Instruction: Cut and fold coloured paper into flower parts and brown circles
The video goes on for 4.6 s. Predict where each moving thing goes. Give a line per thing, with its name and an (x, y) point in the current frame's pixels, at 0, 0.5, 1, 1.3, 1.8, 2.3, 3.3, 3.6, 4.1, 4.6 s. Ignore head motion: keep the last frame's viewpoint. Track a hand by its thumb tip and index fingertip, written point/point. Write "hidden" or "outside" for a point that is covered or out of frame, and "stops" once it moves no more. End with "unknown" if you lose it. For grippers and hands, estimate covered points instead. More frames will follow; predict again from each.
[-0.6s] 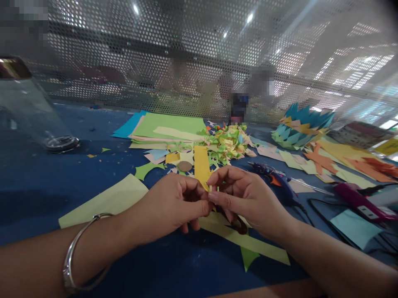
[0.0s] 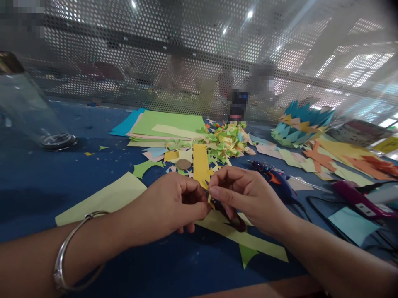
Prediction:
small pale yellow paper strip: (209, 197) (208, 186) (192, 171) (181, 151) (179, 151) (172, 158) (176, 164) (177, 165) (175, 163) (178, 165)
thin blue stick tool: hidden hidden hidden hidden hidden (248, 197) (225, 158) (217, 148) (219, 142) (217, 150)
left hand: (207, 210)/(205, 219) (212, 193)/(201, 185) (201, 173)/(194, 167) (191, 152)/(182, 154) (187, 153)/(181, 156) (180, 158)/(174, 162) (182, 168)/(178, 168) (183, 168)/(178, 168) (182, 166)/(178, 167) (186, 166)/(180, 169)
right hand: (208, 193)/(212, 191) (210, 186)/(213, 189) (229, 171)/(232, 175) (243, 179)/(244, 183) (245, 201)/(243, 206) (272, 201)/(269, 203) (242, 151)/(243, 156) (221, 139)/(223, 142) (227, 129)/(227, 142) (224, 136)/(222, 147)

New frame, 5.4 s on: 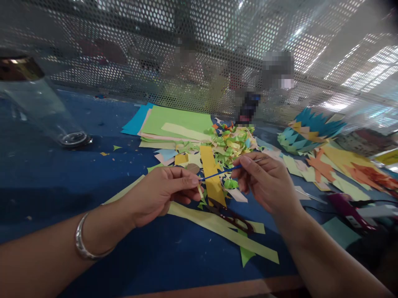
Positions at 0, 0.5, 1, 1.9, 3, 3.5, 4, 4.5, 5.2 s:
small pale yellow paper strip: (200, 189) (197, 188) (194, 186) (192, 186) (191, 189) (191, 185) (192, 180) (191, 178) (192, 176)
thin blue stick tool: (232, 170) (230, 173) (230, 174) (228, 176) (229, 184) (230, 182) (230, 179) (230, 177) (232, 176)
left hand: (201, 178)/(199, 189) (199, 179)/(200, 187) (202, 179)/(198, 177) (200, 178)/(203, 169) (200, 181)/(198, 175) (200, 178)/(199, 166) (196, 178)/(197, 161) (194, 177)/(190, 159) (195, 178)/(195, 170)
right hand: (243, 159)/(236, 165) (235, 167)/(232, 177) (233, 171)/(231, 181) (231, 176)/(232, 183) (229, 185)/(229, 187) (230, 183)/(229, 186) (233, 179)/(231, 184) (233, 177)/(233, 183) (236, 176)/(236, 183)

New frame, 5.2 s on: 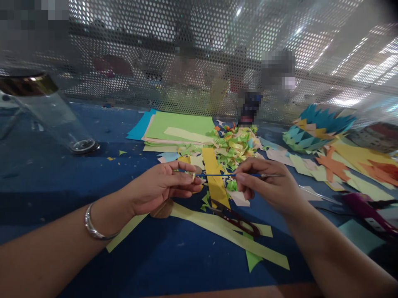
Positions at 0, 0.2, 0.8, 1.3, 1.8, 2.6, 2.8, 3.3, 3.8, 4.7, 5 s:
thin blue stick tool: (233, 175) (232, 176) (229, 175) (230, 176) (232, 177) (232, 179) (233, 178) (229, 183) (229, 187) (227, 192) (216, 216)
left hand: (196, 179)/(196, 172) (195, 176)/(197, 173) (189, 180)/(191, 180) (188, 186)/(191, 188) (196, 172)/(193, 172) (196, 175)/(195, 171) (196, 176)/(193, 166) (198, 175)/(192, 159) (192, 170)/(188, 157) (195, 172)/(184, 148) (188, 180)/(192, 166)
right hand: (237, 175)/(238, 182) (236, 175)/(238, 182) (236, 175)/(238, 183) (235, 178)/(236, 185) (235, 178)/(237, 186) (235, 180)/(236, 187) (236, 179)/(237, 187) (233, 186)/(232, 188) (230, 192)/(227, 193) (226, 194)/(230, 197) (226, 201)/(230, 207)

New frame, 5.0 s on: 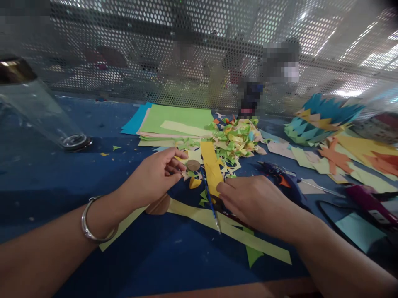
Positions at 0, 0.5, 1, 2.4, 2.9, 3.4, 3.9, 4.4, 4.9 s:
small folded yellow paper flower: (195, 183) (194, 183) (203, 181) (206, 185) (206, 185) (209, 189) (210, 192) (210, 196) (206, 207)
left hand: (185, 175)/(189, 161) (188, 185)/(194, 188) (206, 182)/(201, 189) (208, 182)/(195, 183) (208, 184)/(193, 182) (212, 194)/(201, 191) (210, 189)/(203, 188) (209, 192)/(203, 196) (197, 193)/(201, 196)
right hand: (225, 197)/(229, 203) (229, 177)/(223, 178) (228, 172)/(225, 170) (212, 191)/(208, 179) (214, 192)/(208, 180) (215, 193)/(209, 187) (219, 194)/(210, 190) (218, 196)/(210, 195) (216, 204)/(208, 205)

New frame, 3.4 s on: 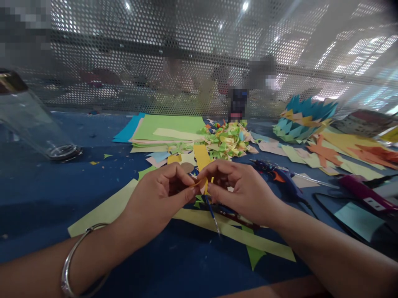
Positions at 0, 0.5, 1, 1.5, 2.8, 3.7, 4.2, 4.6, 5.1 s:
small folded yellow paper flower: (200, 185) (202, 188) (201, 191) (198, 203) (199, 200) (200, 196) (201, 190) stops
left hand: (204, 190)/(192, 188) (201, 184)/(195, 185) (201, 187)/(195, 192) (189, 190)/(194, 194) (198, 194)/(194, 191) (194, 178)/(189, 176) (202, 194)/(195, 171) (202, 195)/(194, 168) (194, 194)/(194, 179)
right hand: (208, 190)/(201, 184) (212, 190)/(202, 187) (211, 193)/(203, 192) (209, 201)/(201, 202) (210, 203)/(202, 203) (210, 202)/(199, 197) (211, 198)/(201, 193) stops

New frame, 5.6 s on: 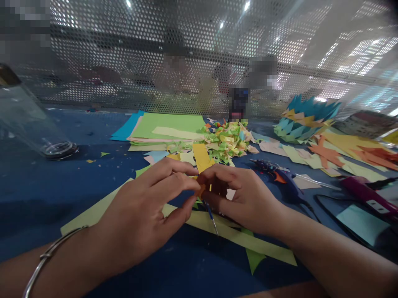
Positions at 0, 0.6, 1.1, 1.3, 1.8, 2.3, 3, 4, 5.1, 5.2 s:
small folded yellow paper flower: (201, 189) (200, 187) (201, 186) (199, 187) (200, 187) (201, 185) (199, 182) (195, 195) stops
left hand: (190, 200)/(199, 193) (188, 199)/(196, 193) (199, 195)/(196, 183) (197, 179)/(193, 178) (195, 181)/(188, 177) (194, 178)/(189, 176) (196, 182)/(191, 184) (197, 199)/(188, 198) (190, 199)/(189, 197) (190, 199)/(189, 198)
right hand: (204, 195)/(199, 194) (206, 194)/(200, 191) (209, 193)/(202, 186) (209, 193)/(199, 185) (209, 192)/(199, 187) (208, 188)/(202, 183) (207, 187)/(197, 184) (202, 197)/(194, 195) (203, 199)/(192, 197) (203, 199)/(192, 198)

